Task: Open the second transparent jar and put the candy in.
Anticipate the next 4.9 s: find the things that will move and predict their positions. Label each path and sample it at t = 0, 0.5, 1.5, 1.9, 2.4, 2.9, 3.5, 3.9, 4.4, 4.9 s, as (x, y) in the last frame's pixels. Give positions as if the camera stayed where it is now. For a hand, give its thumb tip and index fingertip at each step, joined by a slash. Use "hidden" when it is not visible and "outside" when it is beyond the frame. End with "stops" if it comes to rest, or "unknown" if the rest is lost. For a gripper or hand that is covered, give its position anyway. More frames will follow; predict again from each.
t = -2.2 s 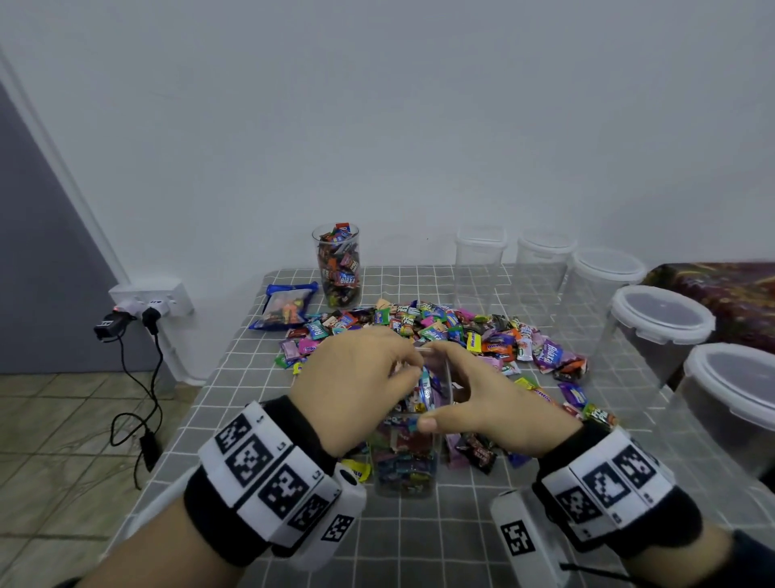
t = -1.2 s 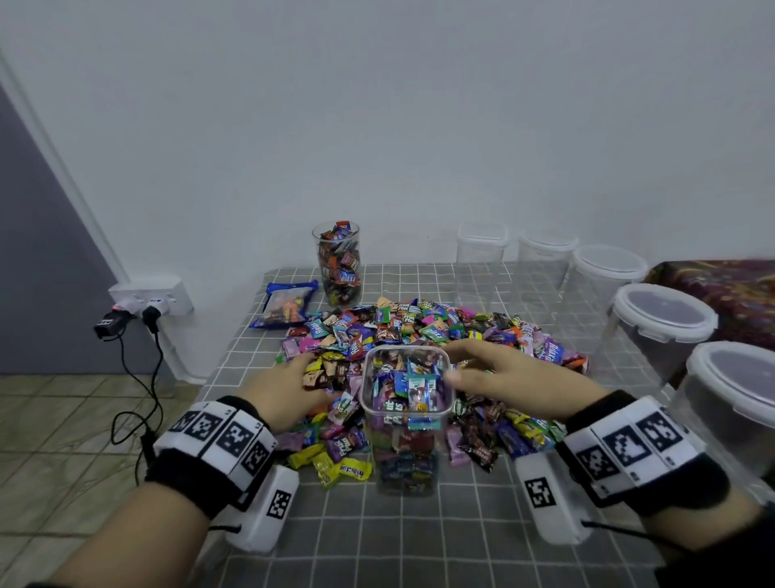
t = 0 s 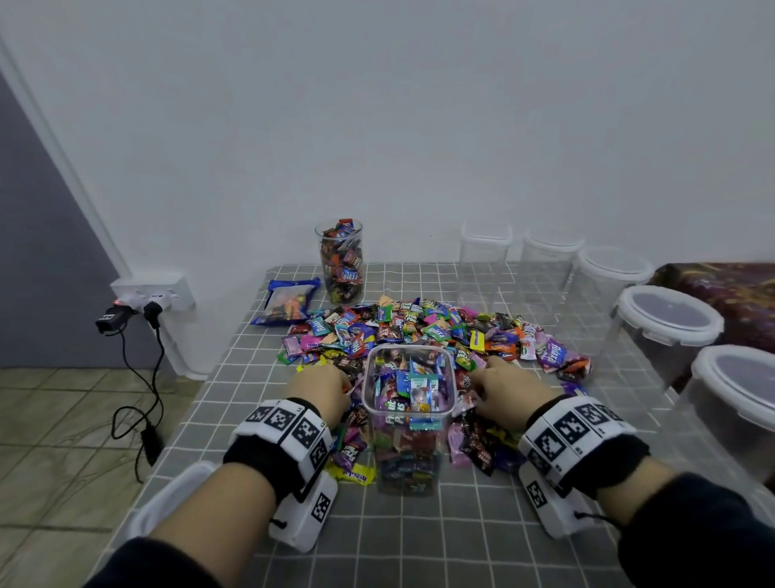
handful of candies with green wrapper: hidden (479, 375) (486, 341) (410, 362) (412, 398) stops
handful of candies with orange wrapper: hidden hidden (344, 366) (350, 370) (349, 366) (386, 315) (415, 371) (429, 374) (420, 379) (416, 379)
left hand: (342, 388)/(345, 391) (343, 374)/(344, 381) (344, 361)/(350, 365) (345, 361)/(353, 368) (347, 358)/(355, 365) (390, 310)/(399, 299) (415, 340)/(424, 323) (433, 375)/(434, 363) (416, 381)/(398, 312) (419, 437)/(393, 326)
right hand: (473, 398)/(471, 388) (476, 378)/(474, 381) (483, 305)/(483, 307) (400, 320)/(397, 323) (400, 380)/(406, 315) (413, 428)/(413, 342) (414, 427)/(411, 340) (411, 427)/(409, 343) (457, 351)/(461, 334) (450, 409)/(479, 361)

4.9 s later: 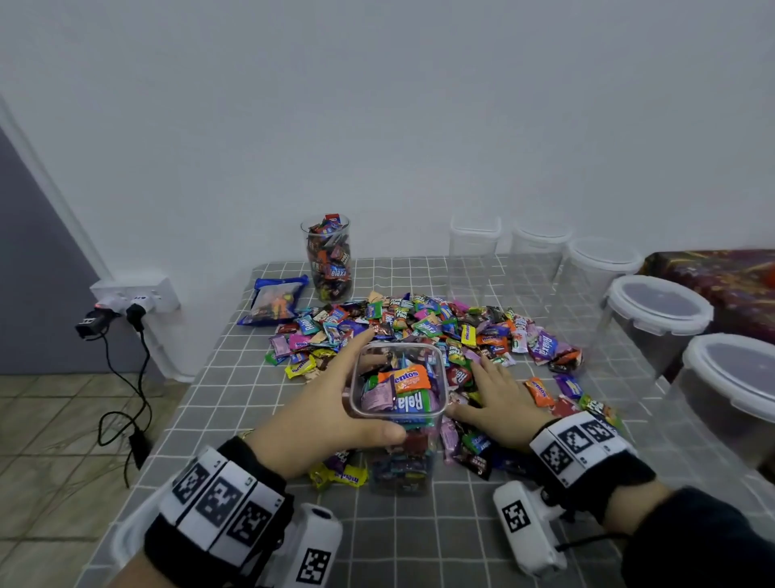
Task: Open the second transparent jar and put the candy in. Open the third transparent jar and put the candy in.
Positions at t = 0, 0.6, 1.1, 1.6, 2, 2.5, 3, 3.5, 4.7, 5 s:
clear square plastic jar: (400, 418) (403, 323) (411, 236) (410, 246) (405, 255) stops
clear square plastic jar: (472, 257) (472, 257) (472, 257) (472, 257) (472, 257) (472, 257) (474, 252) (459, 223) (398, 448) (397, 445)
white square clip lid: (476, 224) (476, 224) (476, 224) (476, 224) (476, 224) (476, 224) (473, 221) (454, 174) (395, 386) (392, 385)
handful of candies with green wrapper: (403, 399) (408, 288) (404, 210) hidden hidden hidden hidden hidden hidden hidden
handful of candies with orange wrapper: (406, 378) (409, 276) (410, 203) (405, 223) (408, 220) (412, 217) (412, 217) hidden hidden hidden
left hand: (409, 439)/(382, 324) (409, 317)/(378, 253) (416, 220)/(370, 194) (416, 231)/(371, 215) (423, 210)/(376, 185) (500, 229)/(438, 200) (497, 227)/(447, 215) (474, 184)/(419, 159) (370, 447)/(383, 327) (351, 407)/(337, 405)
right hand: (442, 406)/(471, 356) (442, 412)/(468, 360) (442, 414)/(467, 359) (442, 415)/(466, 358) (443, 414)/(465, 358) (442, 414)/(466, 358) (444, 415)/(467, 358) (443, 415)/(466, 360) (444, 321)/(443, 329) (398, 343)/(402, 342)

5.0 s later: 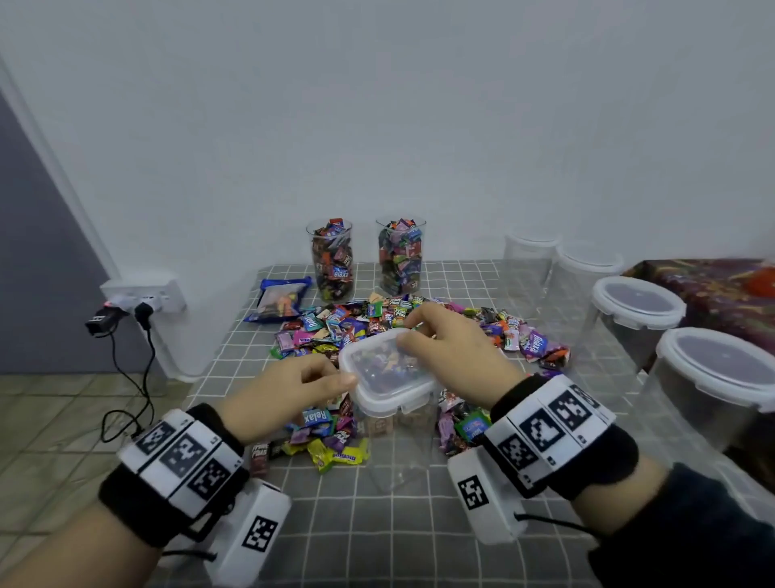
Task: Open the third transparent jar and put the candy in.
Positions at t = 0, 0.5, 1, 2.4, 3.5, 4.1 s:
white square clip lid: (390, 367) (398, 366) (397, 372) (393, 368) (410, 369) (333, 351)
left hand: (354, 380)/(339, 388) (377, 358)/(370, 373) (382, 347)/(387, 357) (376, 361)/(367, 376) (420, 418)/(435, 321) (339, 408)/(357, 291)
right hand: (396, 331)/(400, 331) (404, 332)/(421, 339) (405, 340)/(393, 345) (410, 379)/(413, 350) (397, 449)/(387, 360) (399, 440)/(403, 371)

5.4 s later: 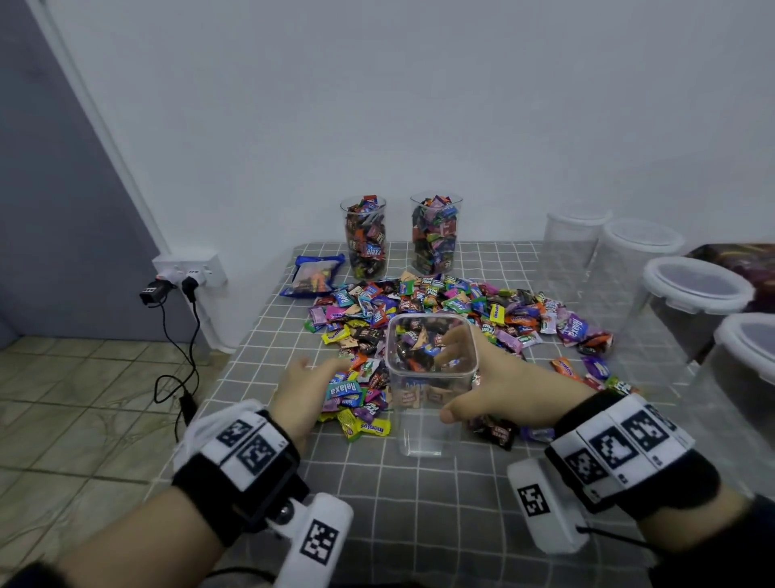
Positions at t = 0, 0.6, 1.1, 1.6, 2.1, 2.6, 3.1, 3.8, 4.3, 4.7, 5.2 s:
handful of candies with teal wrapper: hidden hidden hidden hidden hidden hidden hidden hidden (483, 327) (483, 276) (428, 316)
left hand: (362, 351)/(327, 359) (386, 329)/(377, 347) (361, 333)/(356, 358) (368, 357)/(370, 369) (388, 382)/(399, 384) (406, 351)/(385, 301) (409, 370)/(403, 321) (392, 339)/(389, 346) (399, 328)/(390, 337) (405, 322)/(396, 332) (409, 322)/(398, 332)
right hand: (432, 418)/(435, 343) (497, 429)/(493, 430) (554, 406)/(556, 417) (509, 381)/(511, 394) (468, 373)/(459, 368) (465, 348)/(475, 304) (449, 367)/(462, 311) (473, 348)/(464, 344) (485, 329)/(483, 336) (484, 283)/(481, 293) (437, 328)/(432, 334)

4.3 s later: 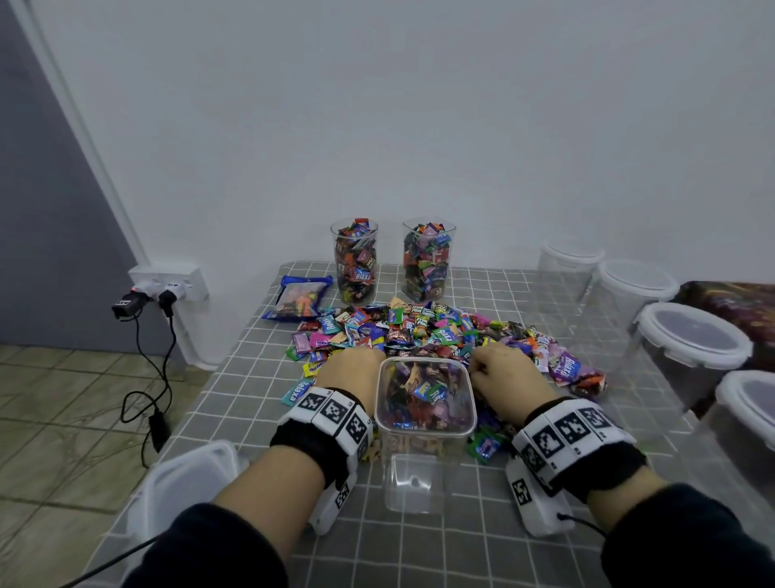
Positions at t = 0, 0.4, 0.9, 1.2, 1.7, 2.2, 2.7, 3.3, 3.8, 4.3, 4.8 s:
handful of candies with teal wrapper: (475, 365) (479, 317) (420, 362) (418, 394) (417, 487) (417, 487) (417, 487) hidden hidden hidden hidden
handful of candies with yellow wrapper: hidden hidden hidden hidden hidden (409, 302) (431, 364) (416, 480) stops
left hand: (387, 363)/(377, 371) (394, 358)/(384, 366) (398, 358)/(386, 367) (398, 361)/(386, 371) (396, 349)/(392, 354) (397, 303)/(407, 295) (435, 376)/(450, 365) (450, 384)/(461, 315) (373, 324)/(374, 305) (381, 368)/(329, 341) (379, 383)/(379, 378)
right hand: (477, 367)/(474, 375) (479, 326)/(476, 336) (430, 379)/(424, 384) (432, 388)/(425, 394) (431, 443)/(434, 344) (438, 442)/(433, 360) (435, 437)/(428, 360) (430, 436)/(428, 355) (464, 345)/(446, 341) (485, 378)/(522, 360) (450, 420)/(462, 355)

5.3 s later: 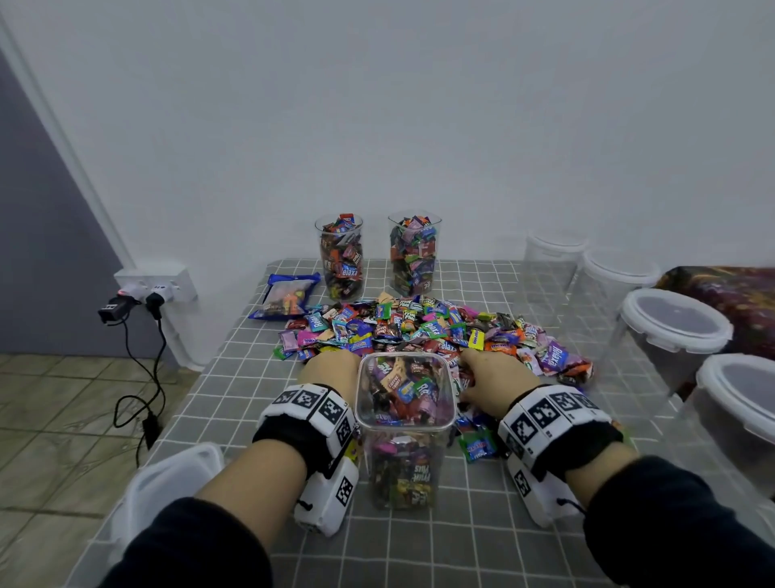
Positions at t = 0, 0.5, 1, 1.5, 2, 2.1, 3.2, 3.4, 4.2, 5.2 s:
handful of mixed wrapped candies: hidden hidden (482, 359) (467, 321) (392, 381) (389, 391) (399, 470) (399, 470) hidden hidden
handful of red and yellow candies: hidden hidden (360, 347) (359, 328) (359, 316) (360, 314) (423, 367) (435, 353) (398, 468) (398, 468)
left hand: (351, 371)/(351, 379) (355, 362)/(349, 376) (357, 347)/(359, 359) (355, 325)/(362, 329) (354, 316)/(362, 317) (355, 312)/(361, 314) (425, 359)/(436, 363) (425, 367)/(434, 367) (369, 320)/(375, 328) (378, 376)/(363, 356)
right hand: (461, 390)/(461, 362) (481, 373)/(471, 373) (481, 363)/(480, 361) (447, 324)/(448, 320) (390, 376)/(388, 372) (390, 377)/(391, 376) (407, 437)/(419, 375) (407, 434)/(414, 372) (461, 356)/(467, 333) (465, 368)/(474, 356)

